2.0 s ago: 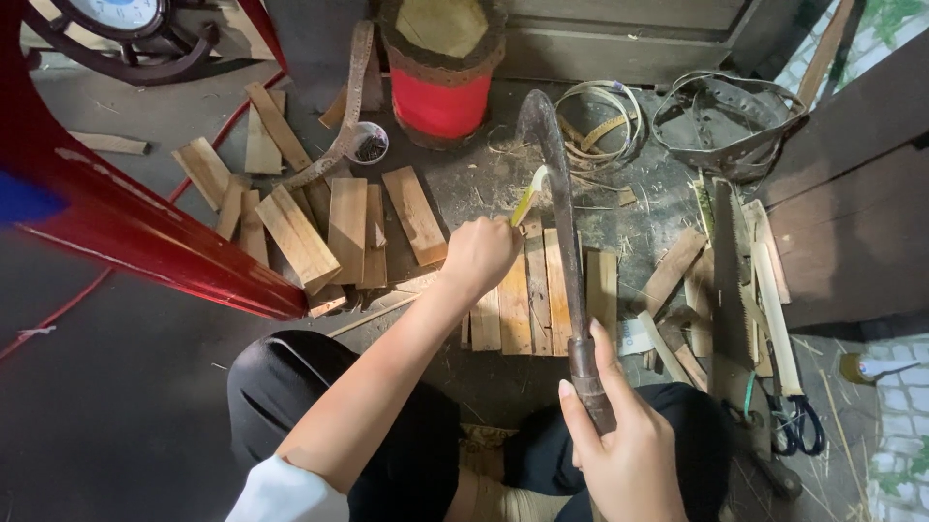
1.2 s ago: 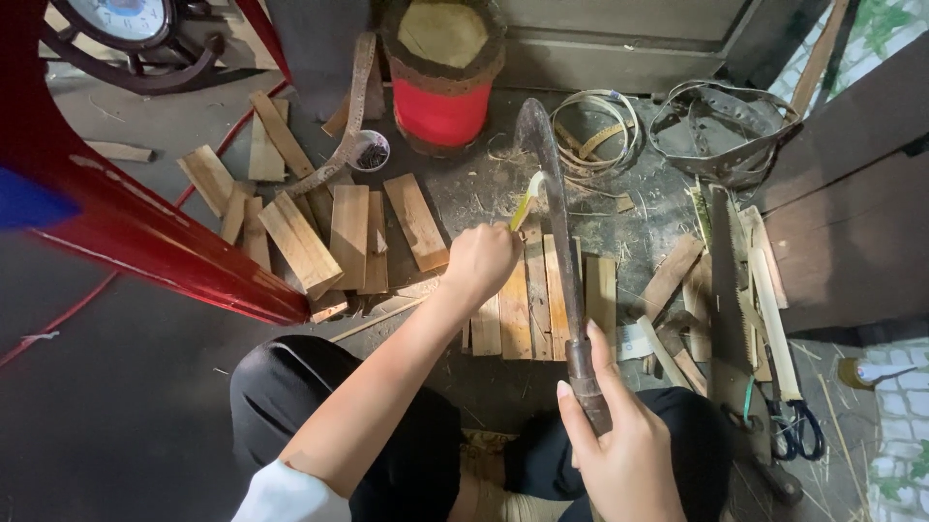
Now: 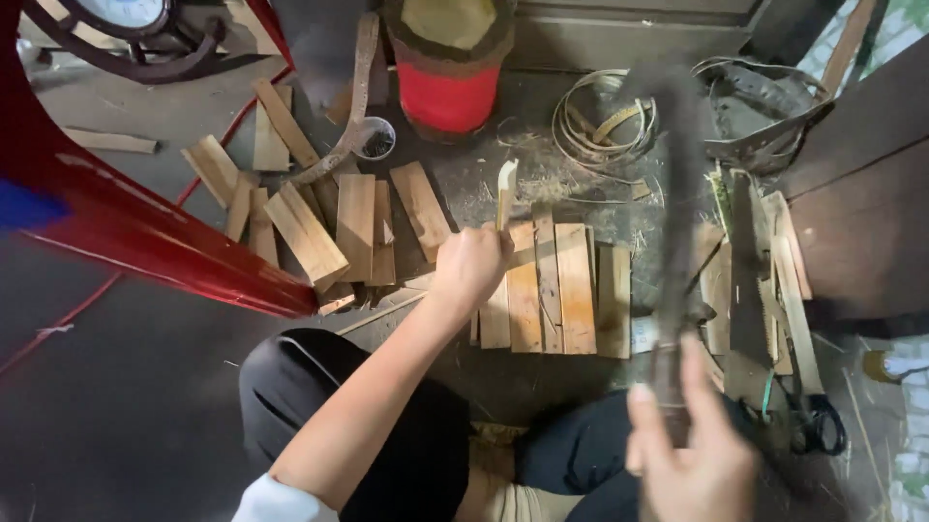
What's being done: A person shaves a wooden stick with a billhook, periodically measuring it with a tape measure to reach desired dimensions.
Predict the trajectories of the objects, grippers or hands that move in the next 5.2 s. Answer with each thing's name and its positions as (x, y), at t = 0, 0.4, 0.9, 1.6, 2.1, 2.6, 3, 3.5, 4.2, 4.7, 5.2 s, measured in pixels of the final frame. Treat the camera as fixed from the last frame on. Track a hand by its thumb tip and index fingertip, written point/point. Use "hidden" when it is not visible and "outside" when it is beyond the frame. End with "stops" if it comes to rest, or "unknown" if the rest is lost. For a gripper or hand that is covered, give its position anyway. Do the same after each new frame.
billhook with curved blade: (672, 297) (572, 391) (544, 439) (496, 460) (509, 444) stops
split bamboo stick: (504, 210) (419, 267) (343, 349) (377, 352) (386, 356) (385, 354) (388, 350) (392, 353) stops
left hand: (502, 238)/(489, 248) (433, 281)/(426, 303) (370, 328)/(374, 295) (395, 337)/(392, 307) (401, 340)/(400, 313) (401, 336)/(400, 311) (403, 333)/(404, 308) (408, 334)/(408, 311) (414, 334)/(414, 309) (413, 335)/(414, 312) (407, 329)/(413, 310)
right hand: (637, 409)/(690, 341) (561, 464)/(576, 408) (561, 511)/(564, 462) outside/(547, 498) (551, 461)/(554, 434) (551, 335)/(555, 332) (617, 313)/(631, 303) (519, 237)/(524, 236) (593, 320)/(608, 312) (563, 289)/(593, 284) (540, 274)/(592, 265)

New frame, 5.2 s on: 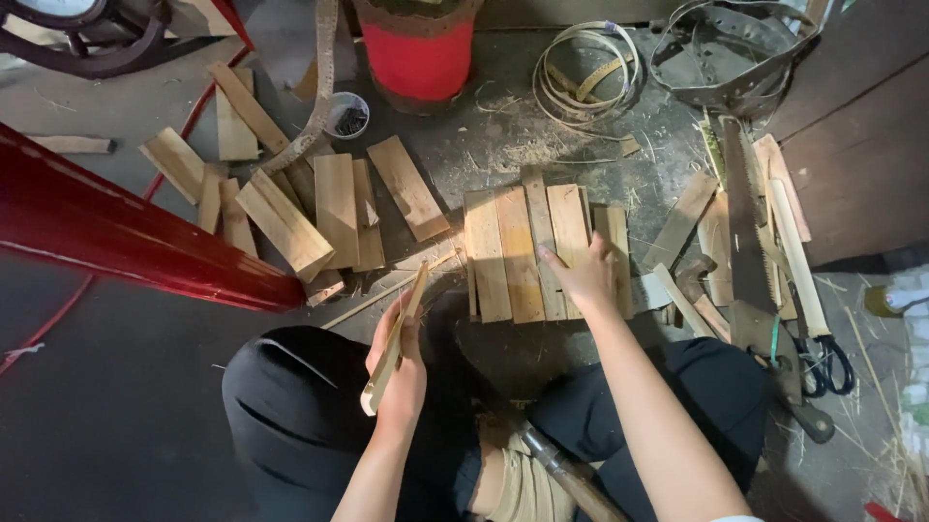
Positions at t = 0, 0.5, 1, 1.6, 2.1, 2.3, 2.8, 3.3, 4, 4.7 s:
billhook with curved blade: (525, 432) (525, 432) (529, 417) (639, 395) (644, 374) (616, 378) (554, 395) (581, 421) stops
split bamboo stick: (395, 338) (404, 339) (372, 338) (463, 235) (476, 271) (470, 300) (455, 331) (478, 330) (479, 385) (373, 333)
left hand: (405, 312)/(409, 292) (418, 324)/(410, 295) (395, 321)/(387, 289) (479, 252)/(479, 240) (492, 274)/(484, 247) (480, 301)/(488, 280) (467, 323)/(476, 290) (487, 343)/(493, 293) (484, 366)/(484, 329) (378, 330)/(395, 306)
right hand: (540, 246)/(593, 232) (513, 328)/(520, 315) (521, 426)/(515, 377) (612, 445)/(597, 393) (601, 390)/(610, 343) (592, 402)/(602, 344) (543, 434)/(558, 372) (513, 424)/(500, 442) (525, 478)/(527, 486) (777, 407)/(808, 405)

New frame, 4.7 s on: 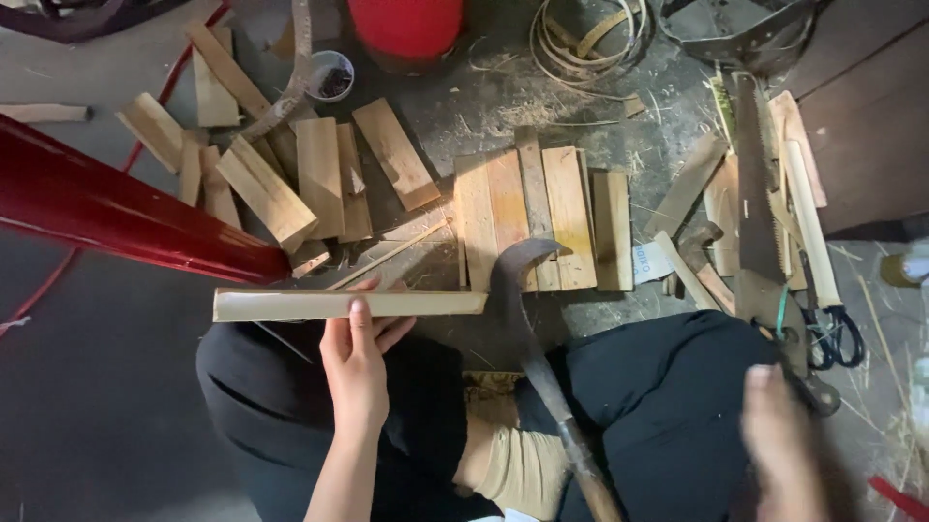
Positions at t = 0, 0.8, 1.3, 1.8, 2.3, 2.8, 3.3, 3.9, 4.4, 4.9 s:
split bamboo stick: (350, 304) (385, 310) (402, 320) (421, 282) (497, 269) (455, 283) (451, 294) (426, 292) (451, 287) (473, 299)
left hand: (354, 301)/(373, 276) (383, 306)/(405, 295) (397, 311)/(419, 302) (419, 302)/(395, 259) (190, 411)/(164, 413) (466, 326)/(478, 323) (454, 321)/(480, 338) (418, 312)/(451, 328) (442, 330)/(478, 341) (458, 340)/(484, 360)

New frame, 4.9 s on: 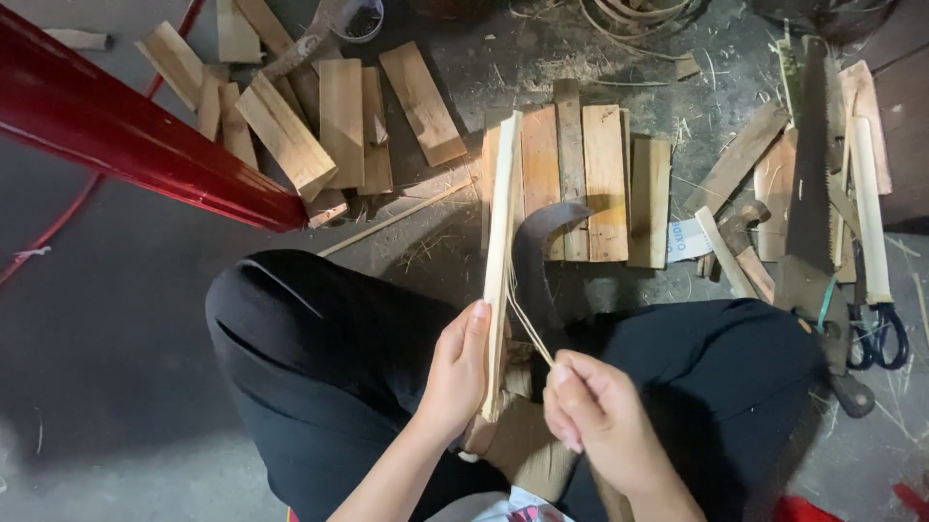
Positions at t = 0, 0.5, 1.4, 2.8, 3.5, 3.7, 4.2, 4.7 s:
split bamboo stick: (501, 268) (500, 263) (536, 301) (378, 305) (517, 304) (515, 335) (526, 351) (472, 333)
thin bamboo sliver: (534, 336) (540, 358) hidden hidden hidden hidden hidden hidden
left hand: (481, 311)/(507, 334) (478, 325)/(501, 343) (513, 358)/(526, 381) (354, 347)/(372, 381) (491, 323)/(503, 371) (487, 357)/(493, 404) (489, 395)/(511, 418) (452, 373)/(473, 390)
right hand: (556, 375)/(557, 407) (578, 406)/(578, 437) (527, 347)/(520, 354) outside (742, 326)/(736, 310) (616, 255)/(623, 254) (599, 255)/(587, 286) outside

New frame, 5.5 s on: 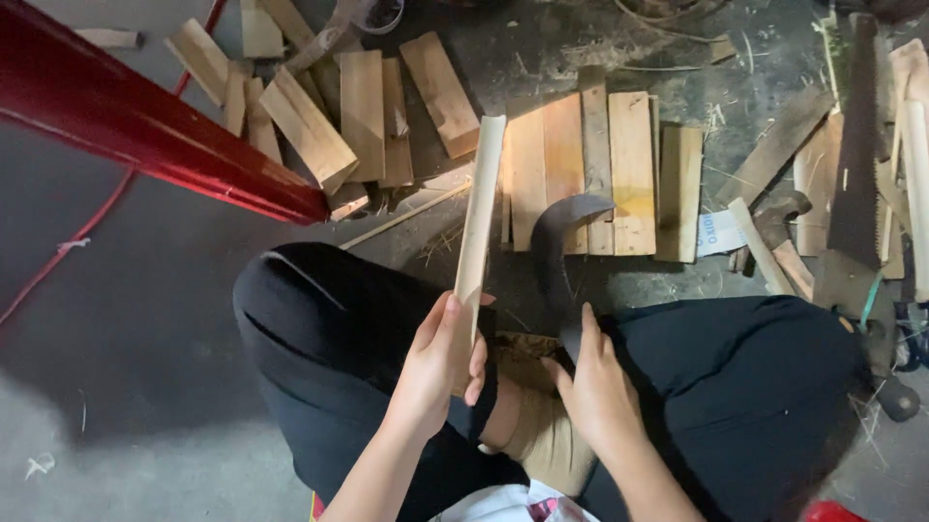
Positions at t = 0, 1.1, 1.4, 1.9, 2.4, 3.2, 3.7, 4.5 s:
billhook with curved blade: (572, 336) (677, 351) (665, 325) (661, 282) (614, 278) (613, 258) (617, 259) (622, 264)
split bamboo stick: (473, 258) (477, 233) (511, 165) (531, 167) (546, 165) (559, 171) (565, 173) (570, 177)
left hand: (448, 293)/(492, 296) (516, 256)/(505, 256) (540, 183)/(546, 183) (554, 196)/(539, 175) (558, 193)/(540, 180) (565, 200)/(547, 178) (570, 198)/(553, 177) (575, 200)/(555, 178)
right hand: (552, 366)/(590, 308) (669, 358)/(619, 326) (660, 339)/(630, 303) (654, 324)/(701, 216) (602, 322)/(622, 261) (601, 300)/(621, 243) (605, 298)/(623, 241) (609, 308)/(628, 257)

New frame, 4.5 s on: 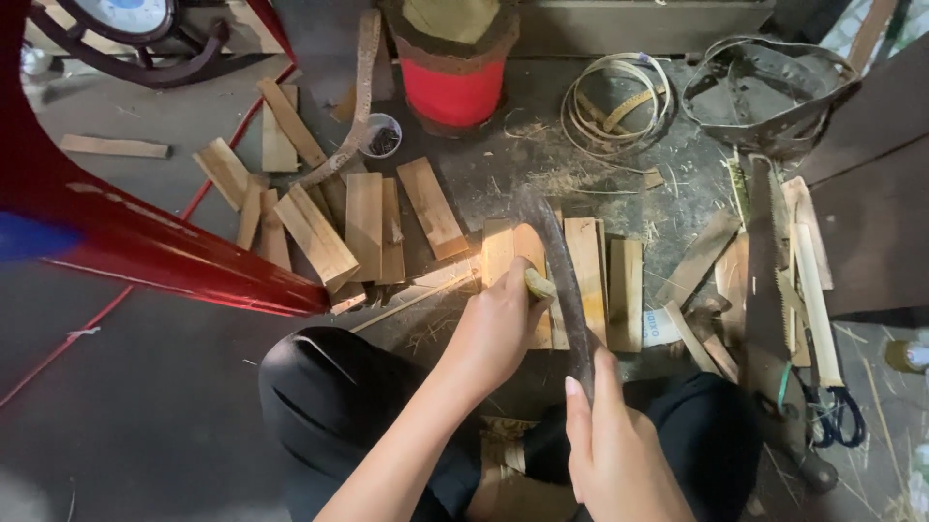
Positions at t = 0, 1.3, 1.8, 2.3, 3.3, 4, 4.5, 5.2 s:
billhook with curved blade: (582, 360) (568, 359) (572, 359) (568, 364) (573, 361) (570, 362) (577, 356) (554, 361)
split bamboo stick: (537, 286) (524, 285) (523, 294) stops
left hand: (541, 304)/(525, 287) (532, 307)/(516, 285) (540, 319)/(514, 282) (517, 316)/(513, 301) (514, 318)/(508, 291) (514, 313)/(504, 301) (508, 331)/(493, 279) (500, 345)/(485, 317)
right hand: (575, 398)/(588, 351) (562, 400)/(580, 355) (565, 402)/(584, 361) (562, 403)/(579, 361) (563, 407)/(579, 365) (560, 397)/(580, 360) (566, 391)/(586, 355) (546, 391)/(561, 351)

